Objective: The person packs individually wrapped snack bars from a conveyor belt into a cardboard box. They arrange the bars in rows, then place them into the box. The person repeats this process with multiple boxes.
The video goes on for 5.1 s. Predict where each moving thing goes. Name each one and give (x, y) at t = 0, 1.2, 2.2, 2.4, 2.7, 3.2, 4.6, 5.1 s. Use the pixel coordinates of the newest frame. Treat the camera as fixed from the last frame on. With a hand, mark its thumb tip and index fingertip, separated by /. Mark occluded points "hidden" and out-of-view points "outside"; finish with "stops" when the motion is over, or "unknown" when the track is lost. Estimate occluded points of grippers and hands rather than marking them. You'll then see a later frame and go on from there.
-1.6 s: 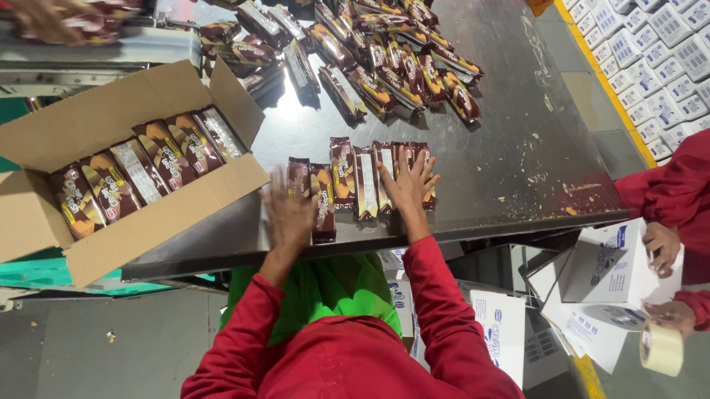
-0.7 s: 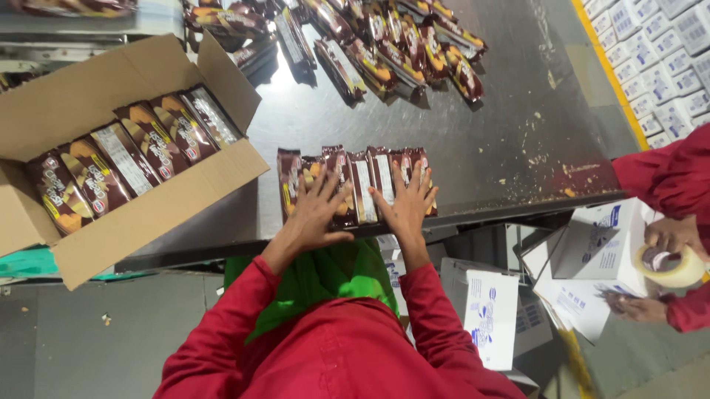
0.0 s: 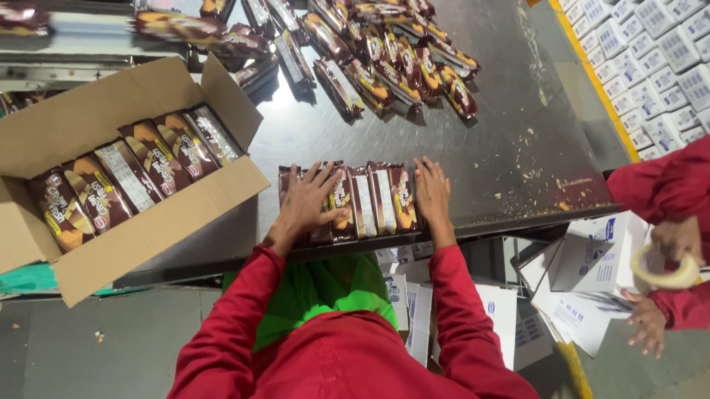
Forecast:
cardboard box: (128, 183) (128, 183) (128, 183) (128, 183) (128, 183) (247, 220) (568, 151) (566, 138)
row of snack bars: (353, 202) (340, 211) (112, 161) (116, 167) (125, 174) outside stops
left hand: (349, 213)/(340, 170) (303, 223)/(255, 199) (42, 181)/outside (108, 179)/(78, 149) (119, 187)/(92, 155) (172, 172)/(104, 167) (387, 166)/(384, 133) (342, 168)/(337, 137)
right hand: (418, 172)/(417, 160) (376, 211)/(411, 192) (160, 122)/(192, 108) (140, 127)/(145, 112) (156, 146)/(153, 121) (339, 219)/(359, 185) (492, 183)/(535, 203) (540, 187)/(557, 181)

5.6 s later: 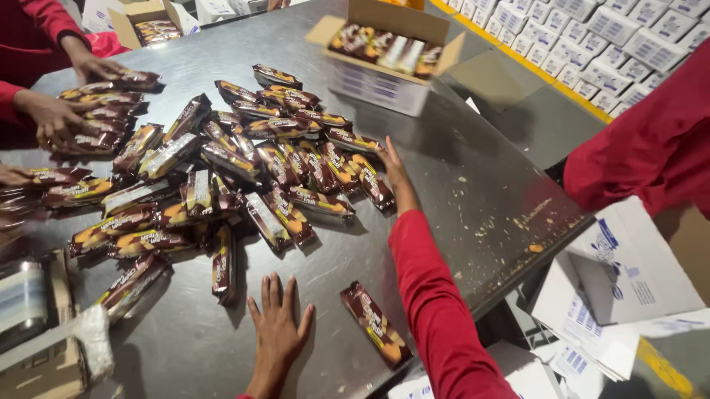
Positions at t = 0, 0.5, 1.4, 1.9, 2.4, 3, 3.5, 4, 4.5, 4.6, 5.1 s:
cardboard box: (516, 377) (516, 377) outside outside outside outside (156, 394) outside outside outside outside
left hand: (310, 305)/(289, 276) (289, 308)/(271, 285) outside outside outside outside outside outside outside outside outside
right hand: (375, 151)/(384, 140) (377, 305)/(372, 280) (515, 393)/(570, 376) outside outside (232, 335)/(221, 295) (235, 314)/(231, 312) outside outside outside outside

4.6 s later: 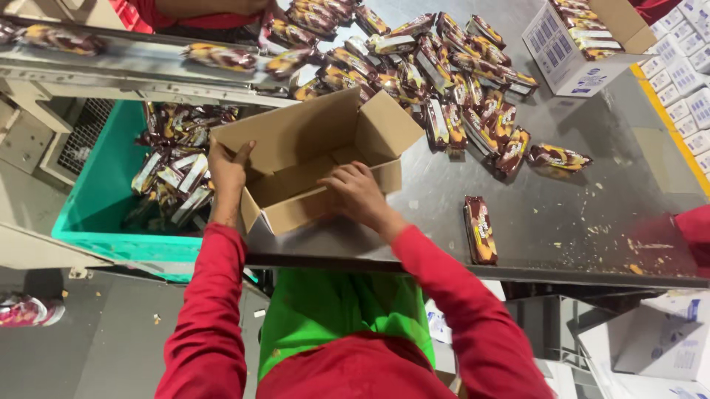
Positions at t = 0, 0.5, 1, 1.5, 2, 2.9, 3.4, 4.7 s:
cardboard box: (311, 164) (230, 173) stops
row of snack bars: hidden hidden hidden hidden (456, 139) (412, 205) (418, 200) (397, 221)
brown wrapped snack bar: (480, 229) (480, 229) (461, 222) (522, 252) stops
left hand: (254, 143)/(233, 129) (330, 217)/(318, 189) (404, 177)/(396, 148) (391, 163)/(384, 144) (410, 179)/(414, 158) (384, 226)/(360, 197) (424, 190)/(423, 163) (387, 244)/(387, 208)
right hand: (326, 205)/(327, 182) (256, 227)/(248, 201) (448, 220)/(466, 191) (470, 116)/(492, 96) (438, 141)/(467, 120) (421, 234)/(429, 221) (483, 223)/(495, 214) (410, 238)/(419, 207)

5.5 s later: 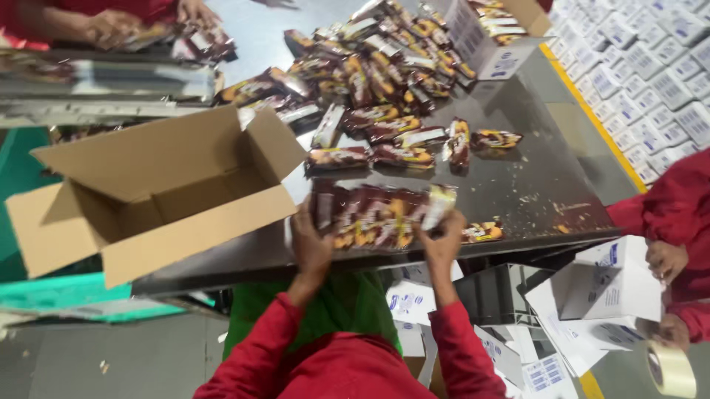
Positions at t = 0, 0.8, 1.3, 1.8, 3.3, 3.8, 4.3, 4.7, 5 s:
row of snack bars: (377, 218) (161, 186) (185, 193) (190, 198) (177, 205) stops
row of snack bars: hidden hidden hidden hidden (305, 214) (312, 204) (334, 202) (343, 211) (344, 216)
brown wrapped snack bar: (479, 232) (479, 232) (479, 232) (479, 232) (379, 203) (331, 195) (333, 197) (331, 200) (331, 207)
left hand: (338, 222)/(307, 200) (120, 210)/(47, 200) (153, 217)/(138, 188) (176, 220)/(179, 184) (329, 220)/(307, 194) (341, 225)/(318, 191) (341, 225)/(318, 192) (341, 229)/(318, 199) (338, 225)/(326, 198)
right hand: (414, 224)/(443, 212) (224, 166)/(260, 131) (225, 168)/(201, 149) (231, 164)/(219, 152) (400, 195)/(400, 198) (386, 132)/(390, 116) (374, 183)/(385, 169) (382, 198)/(390, 177) (373, 205)/(385, 181)

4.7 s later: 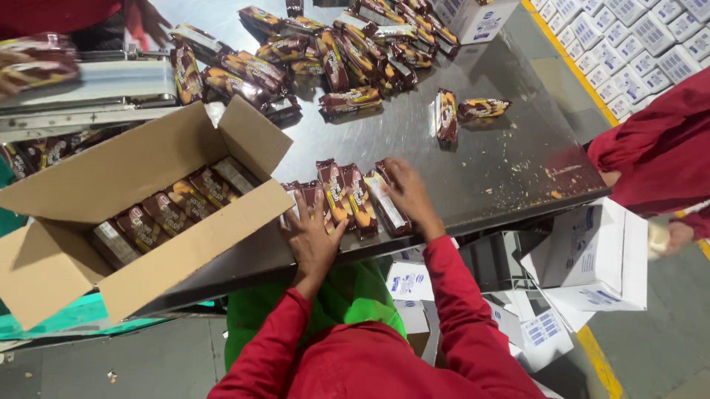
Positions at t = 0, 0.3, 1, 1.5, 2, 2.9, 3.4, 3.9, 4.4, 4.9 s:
row of snack bars: (346, 203) (347, 208) (350, 213) (362, 213) (225, 178) (171, 199) (172, 193) (167, 202) stops
brown wrapped snack bar: (334, 194) (335, 201) (343, 214) (350, 220) hidden hidden hidden hidden hidden hidden
brown wrapped snack bar: (483, 109) (483, 109) (483, 109) (483, 109) (483, 109) (483, 109) (483, 109) (483, 109) (440, 89) (396, 86)
brown wrapped snack bar: (446, 116) (446, 116) (446, 116) (446, 116) (446, 116) (446, 116) (446, 116) (441, 120) (427, 125) hidden
left hand: (346, 222)/(319, 193) (342, 218)/(328, 192) (331, 220)/(319, 201) (325, 225)/(282, 206) (160, 247)/(59, 251) (155, 229)/(127, 193) (164, 212)/(133, 188) (319, 163)/(287, 138) (278, 96)/(234, 84) (327, 110)/(314, 101)
right hand: (385, 186)/(391, 164) (377, 195)/(387, 169) (393, 196)/(398, 173) (398, 213)/(422, 195) (294, 166)/(322, 126) (202, 188)/(191, 163) (208, 176)/(205, 151) (449, 126)/(476, 121) (430, 91)/(451, 85) (364, 102)/(369, 85)

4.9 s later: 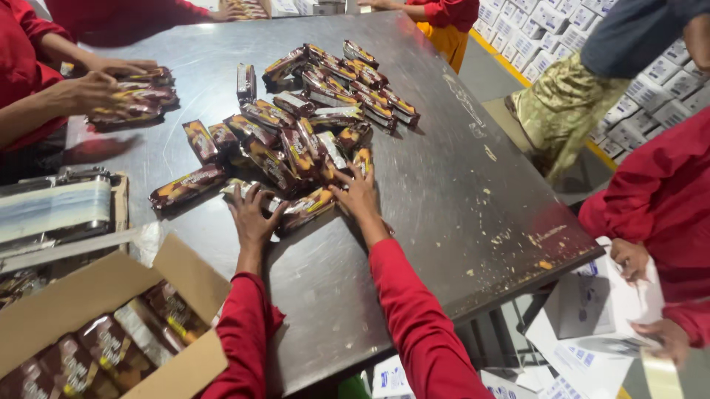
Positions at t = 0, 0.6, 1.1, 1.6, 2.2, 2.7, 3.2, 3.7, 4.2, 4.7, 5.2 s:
row of snack bars: (305, 183) (318, 278) (318, 291) (311, 244) (331, 303) (323, 308) (318, 313) (321, 324) (321, 321) (321, 320) (341, 373)
brown wrapped snack bar: hidden (366, 261) (381, 283) (369, 231) (397, 302) (397, 302) (391, 297) (404, 291) (400, 313) stops
left hand: (290, 205)/(275, 196) (316, 331)/(292, 293) (295, 304)/(275, 278) (291, 256)/(278, 232) (301, 318)/(287, 287) (312, 339)/(283, 308) (294, 334)/(268, 310) (303, 345)/(279, 312) (323, 334)/(297, 293) (279, 343)/(241, 330) outside
right hand: (330, 189)/(333, 170) (356, 272)/(360, 250) (373, 313)/(383, 287) (340, 233)/(352, 209) (310, 319)/(325, 257) (302, 288)/(303, 273) (379, 297)/(386, 277) (398, 270)/(405, 255) (336, 324)/(332, 291) (368, 292)/(387, 283) (387, 360)/(439, 334)

